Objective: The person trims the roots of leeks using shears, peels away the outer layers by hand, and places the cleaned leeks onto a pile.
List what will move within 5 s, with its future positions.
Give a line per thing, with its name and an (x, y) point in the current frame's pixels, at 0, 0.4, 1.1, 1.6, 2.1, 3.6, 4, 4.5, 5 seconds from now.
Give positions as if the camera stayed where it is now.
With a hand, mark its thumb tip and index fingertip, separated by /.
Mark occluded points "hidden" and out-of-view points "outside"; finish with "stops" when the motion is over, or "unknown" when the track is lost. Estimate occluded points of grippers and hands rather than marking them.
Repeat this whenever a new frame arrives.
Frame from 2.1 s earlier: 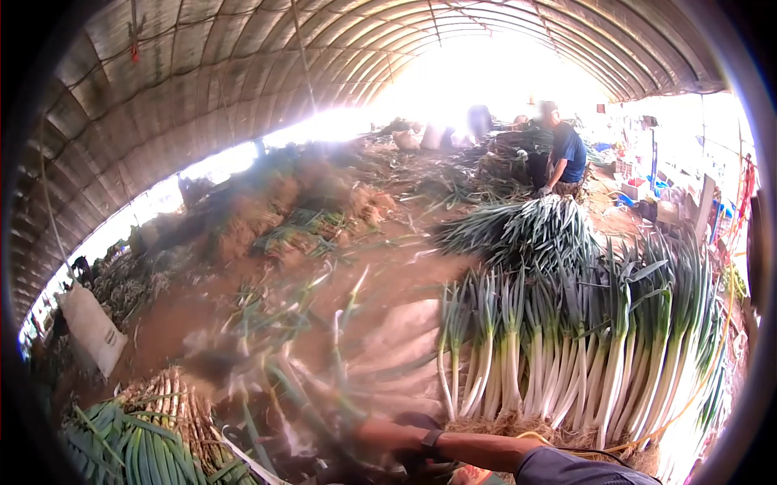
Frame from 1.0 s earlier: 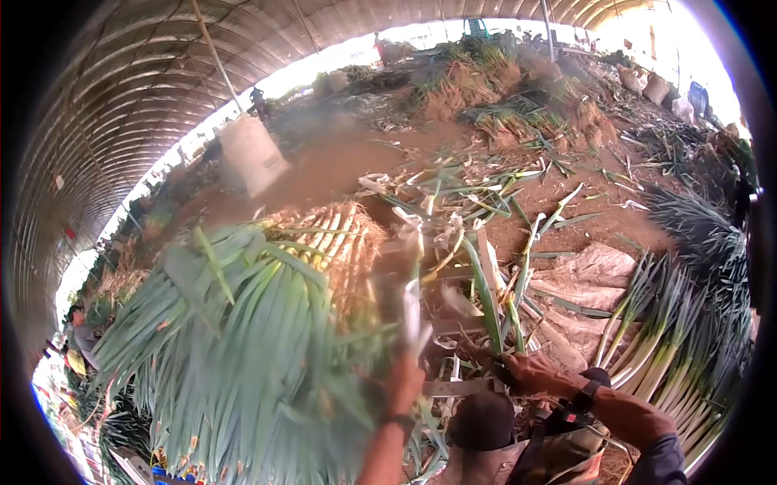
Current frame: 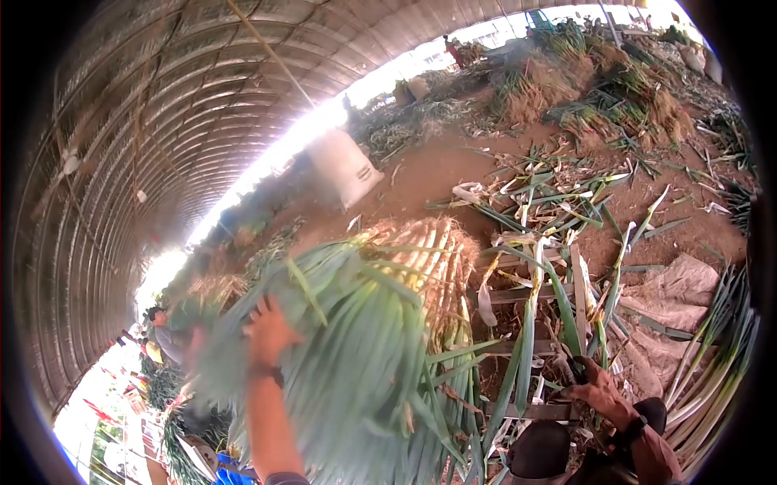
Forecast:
metal shears: (573, 370) (580, 371) (572, 371) (574, 374) (580, 373) (597, 348) (591, 330) (554, 335) (538, 304)
bunch of unpeeled leeks: (310, 297) (328, 294) (350, 327) (406, 338) (455, 335) (504, 332) (500, 337) stops
slender curved leek: hidden hidden hidden hidden hidden (531, 290) (525, 285) (513, 300) (512, 300)
left hand: (301, 339)/(268, 295) (293, 335)/(286, 330) (373, 428)/(354, 415) (429, 469)/(417, 455) (388, 429)/(373, 410) (512, 347)/(499, 328) (523, 309)/(507, 301) (530, 331)/(501, 319) (529, 324)/(525, 300)
right hand: (576, 390)/(579, 355) (573, 396)/(584, 363) (569, 400)/(574, 365) (572, 400)/(577, 367) (579, 398)/(586, 365) (599, 376)/(602, 352) (594, 354)/(594, 334) (565, 369)/(557, 344) (538, 329)/(547, 312)

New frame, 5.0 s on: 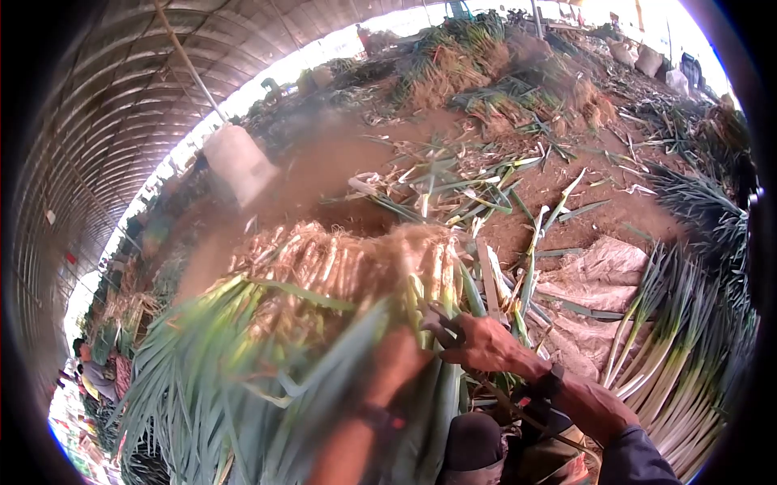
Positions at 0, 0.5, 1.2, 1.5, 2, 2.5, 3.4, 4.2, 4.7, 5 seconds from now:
metal shears: (441, 327) (425, 288) (475, 350) (479, 377) (469, 400) (456, 355) (452, 375) (468, 356) (500, 373) (497, 373)
slender curved leek: (412, 318) (416, 316) (409, 316) (403, 319) (400, 323) (394, 323) (364, 318) (335, 309) (370, 317) (368, 324)
left hand: (436, 338)/(427, 314) (424, 345)/(417, 319) (420, 342)/(407, 336) (415, 347)/(399, 332) (401, 347)/(390, 326) (387, 345)/(385, 341) (379, 329)/(374, 321) (354, 322)/(344, 315) (429, 346)/(404, 340) (469, 327)/(437, 341)
right hand: (444, 358)/(453, 333) (428, 310)/(436, 299) (489, 381)/(485, 354) (499, 415)/(489, 375) (492, 446)/(487, 401) (465, 387)/(472, 362) (473, 409)/(465, 373) (481, 397)/(481, 355) (508, 410)/(514, 377) (504, 408)/(511, 375)

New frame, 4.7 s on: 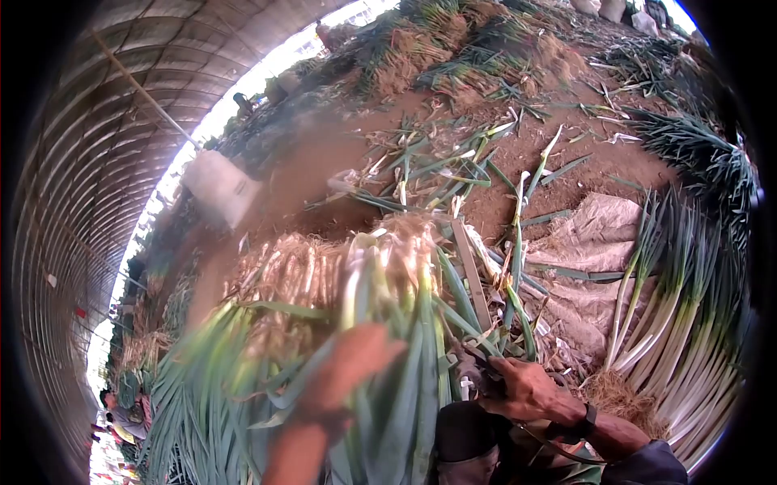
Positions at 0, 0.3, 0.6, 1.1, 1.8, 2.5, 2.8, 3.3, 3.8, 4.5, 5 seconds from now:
metal shears: (476, 367) (474, 367) (486, 363) (470, 374) (461, 340) (446, 303) (445, 288) (476, 350) hidden hidden hidden
slender curved leek: (348, 323) (349, 342) stops
thick straight leek: (424, 309) (425, 316) (417, 328) (413, 332) (416, 320) (418, 316) (418, 316) (409, 329) (396, 370) (404, 407) (415, 404)
left hand: (402, 347)/(379, 343) (444, 320)/(416, 337) (419, 338)/(407, 339) (408, 345)/(402, 334) (399, 325)/(398, 316) (418, 340)/(410, 338) (425, 341)/(419, 339) (414, 354)/(397, 340) (390, 412)/(381, 392) (409, 441)/(397, 421) (415, 438)/(402, 419)
right hand: (488, 404)/(492, 369) (485, 402)/(490, 367) (493, 401)/(490, 350) (484, 409)/(479, 365) (469, 370)/(474, 338) (451, 316)/(461, 305) (443, 310)/(462, 301) (482, 382)/(497, 356) (438, 375)/(441, 325) (426, 350)/(433, 326) (420, 407)/(411, 397)

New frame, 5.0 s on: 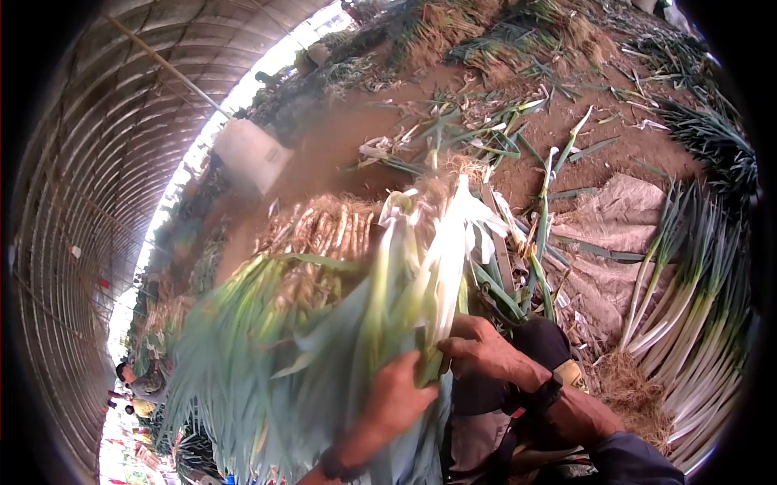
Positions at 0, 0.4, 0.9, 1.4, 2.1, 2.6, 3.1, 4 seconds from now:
thick straight leek: (437, 339) (440, 340) (441, 346) (435, 345) (409, 359) (425, 364) (396, 419) (410, 390)
peeled outer leek leaves: hidden hidden hidden hidden (453, 270) (454, 269) (520, 227) (477, 277)
left hand: (434, 380)/(423, 360) (434, 385)/(425, 366) (413, 376)/(414, 361) (416, 375)/(413, 361) (415, 398)/(414, 369) (428, 401)/(423, 387) (409, 465)/(406, 459) (419, 426)/(415, 417)
right hand: (442, 344)/(433, 337) (443, 345)/(435, 336) (443, 341)/(434, 333) (448, 346)/(436, 341) (466, 302)/(471, 277) (438, 258)/(430, 241) (520, 191)/(522, 196) (474, 246)/(465, 240)

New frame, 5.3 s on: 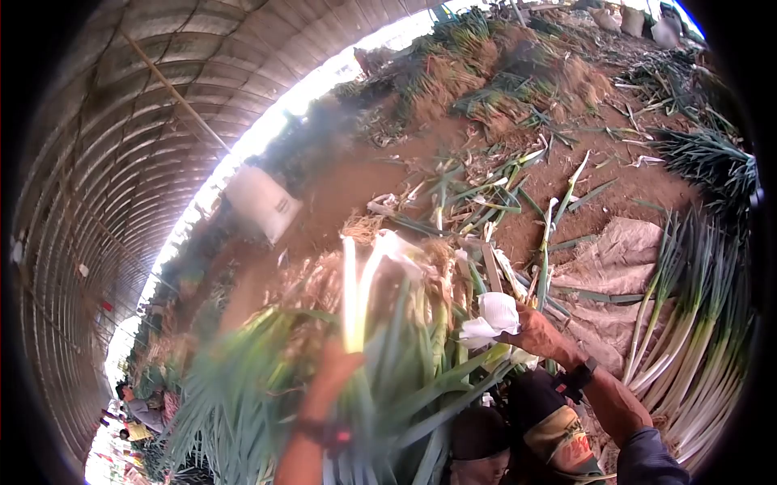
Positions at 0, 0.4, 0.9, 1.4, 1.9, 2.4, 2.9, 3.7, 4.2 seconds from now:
slender curved leek: (359, 339) (343, 386) (362, 405) (317, 431) (310, 429) (365, 430) (532, 293) (704, 323) (688, 336)
thick straight leek: (350, 333) (319, 393) (333, 421) (293, 432) (289, 430) (350, 431) (530, 276) (703, 324) (679, 333)
peeled outer leek leaves: (492, 339) (466, 304) (450, 305) (513, 138) (478, 157) (504, 211) stops
left hand: (362, 355)/(359, 356) (350, 419)/(351, 415) (362, 460)/(341, 469) (317, 472)/(325, 470) (325, 463)/(329, 458) (375, 469)/(378, 454) (336, 455)/(342, 445) (351, 432)/(349, 417) (362, 422)/(359, 420)
right hand: (498, 338)/(492, 315) (454, 307)/(451, 271) (421, 273)/(411, 256) (491, 97)/(501, 92) (452, 238)/(442, 234) (370, 415)/(344, 414) (562, 269)/(551, 245) (690, 354)/(698, 357) (554, 380)/(557, 352)

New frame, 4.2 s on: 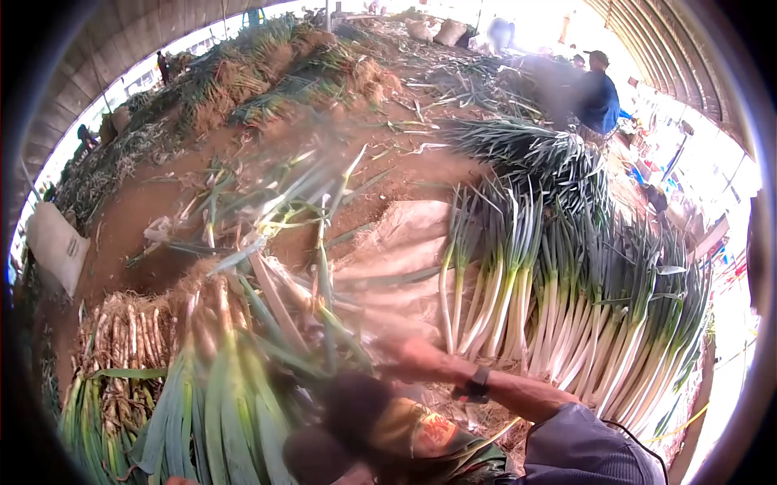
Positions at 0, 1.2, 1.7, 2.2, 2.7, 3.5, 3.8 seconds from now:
metal shears: hidden (287, 379) (267, 361) (266, 393) (281, 395) (253, 348) (242, 325)
leek with muddy stem: (231, 339) (231, 339) (231, 339) (228, 360) (236, 362) (243, 354) (240, 346)
left hand: outside/(195, 484) (229, 378)/(217, 367) (241, 363)/(228, 354) (237, 361)/(240, 364) (234, 374)/(225, 371) (248, 369)/(238, 373) (254, 367)/(240, 376)
right hand: (365, 377)/(356, 348) (294, 393)/(289, 356) (271, 371)/(266, 351) (286, 415)/(273, 373) (303, 424)/(296, 394) (264, 367)/(272, 345) (248, 337)/(258, 330)

